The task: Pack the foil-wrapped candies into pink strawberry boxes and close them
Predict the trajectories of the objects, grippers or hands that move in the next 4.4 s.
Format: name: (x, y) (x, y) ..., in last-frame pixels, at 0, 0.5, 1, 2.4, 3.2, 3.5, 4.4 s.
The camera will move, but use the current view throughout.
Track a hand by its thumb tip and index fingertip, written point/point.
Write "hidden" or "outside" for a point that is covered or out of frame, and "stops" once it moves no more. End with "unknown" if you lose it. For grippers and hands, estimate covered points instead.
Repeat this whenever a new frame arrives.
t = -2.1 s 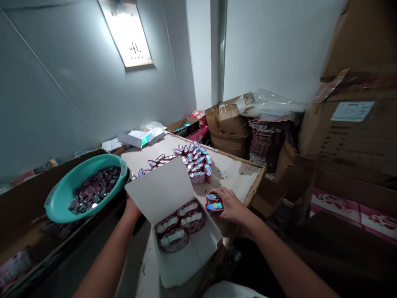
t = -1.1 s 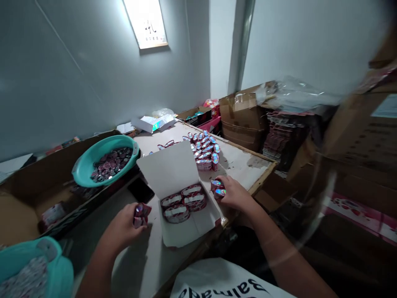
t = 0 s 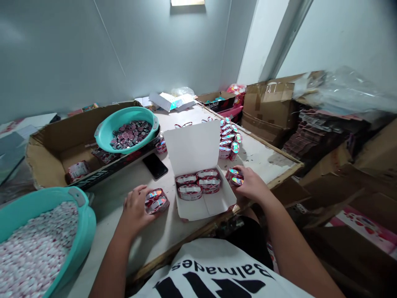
pair of foil-wrapped candy packs: (234, 176) (236, 177) (235, 177) (235, 176) (244, 180) stops
left hand: (156, 209)/(152, 191) (159, 210)/(156, 190) (162, 207)/(156, 190) (161, 208)/(156, 189) (191, 194)/(193, 191) (187, 193)/(189, 193) (189, 191)/(194, 187)
right hand: (233, 185)/(233, 169) (233, 185)/(233, 168) (233, 184)/(233, 169) (233, 184)/(233, 168) (209, 192)/(207, 186) (214, 186)/(210, 185) (217, 185)/(213, 188)

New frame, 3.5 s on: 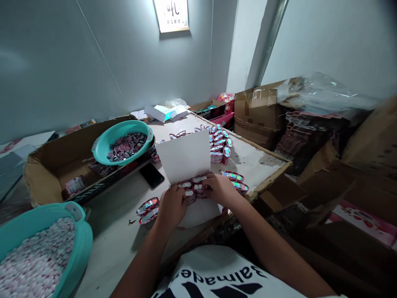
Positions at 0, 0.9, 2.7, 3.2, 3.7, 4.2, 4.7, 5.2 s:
pair of foil-wrapped candy packs: (234, 182) (234, 182) hidden (216, 194) (215, 200) (207, 199) (206, 202) (204, 204)
pair of foil-wrapped candy packs: (149, 211) (149, 211) (150, 207) (194, 204) (191, 208) (191, 206) (191, 206) (189, 210)
left hand: (182, 200)/(184, 200) (184, 197)/(188, 193) (154, 214)/(150, 196) (195, 214)/(195, 188) (195, 226)/(191, 192) (191, 218)/(189, 191) (189, 218)/(189, 194) (189, 221)/(188, 199)

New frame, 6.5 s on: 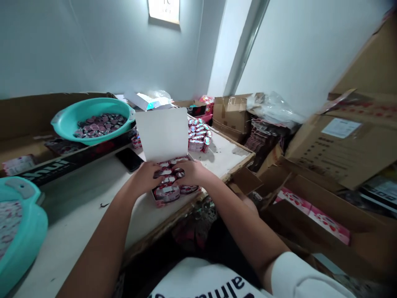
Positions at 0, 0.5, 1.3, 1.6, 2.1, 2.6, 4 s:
pink strawberry box: (169, 164) (171, 166) (183, 187) (181, 187) (182, 189) (182, 193) (179, 182)
left hand: (164, 176)/(165, 171) (147, 165)/(143, 165) (151, 175)/(155, 172) (152, 171)/(156, 170) (150, 176)/(157, 173) (168, 187)/(169, 173) (166, 198)/(167, 181)
right hand: (174, 186)/(172, 169) (188, 161)/(186, 150) (189, 163)/(185, 158) (195, 163)/(187, 154) (189, 163)/(185, 160) (177, 176)/(179, 158) (201, 183)/(197, 167)

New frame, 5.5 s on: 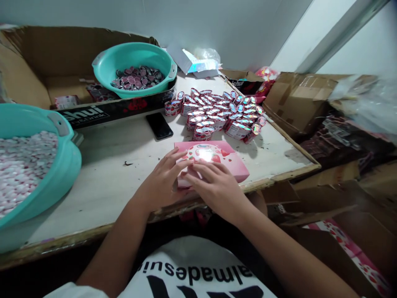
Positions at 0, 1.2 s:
left hand: (189, 186)/(194, 163) (192, 192)/(200, 172)
right hand: (194, 182)/(182, 174) (222, 186)/(221, 176)

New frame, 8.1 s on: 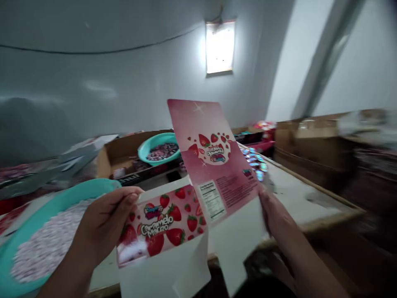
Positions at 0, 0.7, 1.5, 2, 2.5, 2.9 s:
pink strawberry box: (195, 203) (207, 216) (210, 182) (209, 186) (196, 219) (201, 215)
left hand: (133, 192)/(135, 193) (191, 168)/(194, 179) (151, 163)/(153, 169) (170, 211)/(169, 174) (180, 216)/(168, 205) (191, 229)/(199, 214)
right hand: (263, 191)/(248, 186) (225, 238)/(227, 222) (255, 200)/(254, 203) (255, 218)/(247, 221) (219, 215)/(232, 200) (218, 221)/(210, 205)

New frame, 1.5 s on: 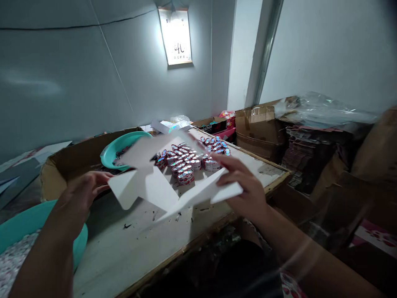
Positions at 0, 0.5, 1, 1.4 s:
pink strawberry box: (174, 178) (173, 182) (171, 215) (176, 210)
left hand: (104, 173)/(113, 177) (130, 220)/(134, 178) (155, 217)/(143, 210) (168, 226)/(175, 209)
right hand: (212, 186)/(212, 188) (210, 203)/(209, 205) (192, 205)/(201, 188) (191, 211)/(182, 198)

